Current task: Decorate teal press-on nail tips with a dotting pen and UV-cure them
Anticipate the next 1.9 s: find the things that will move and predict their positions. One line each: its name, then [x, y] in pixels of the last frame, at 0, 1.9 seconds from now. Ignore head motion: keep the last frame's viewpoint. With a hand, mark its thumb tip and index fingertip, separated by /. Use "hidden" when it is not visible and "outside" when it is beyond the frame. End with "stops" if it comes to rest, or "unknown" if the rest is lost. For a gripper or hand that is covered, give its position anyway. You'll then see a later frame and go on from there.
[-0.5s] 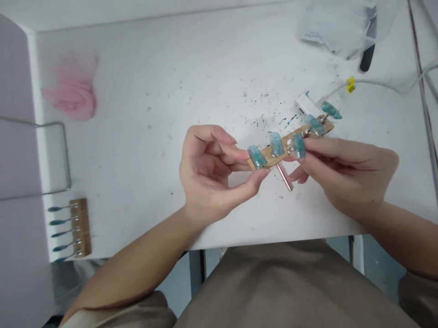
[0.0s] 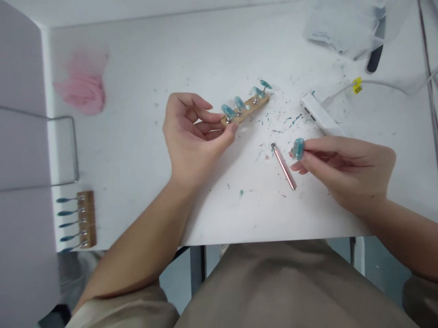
teal nail tip on metal holder: [298, 149] [258, 138]
left hand: [241, 129]/[207, 109] [274, 146]/[260, 142]

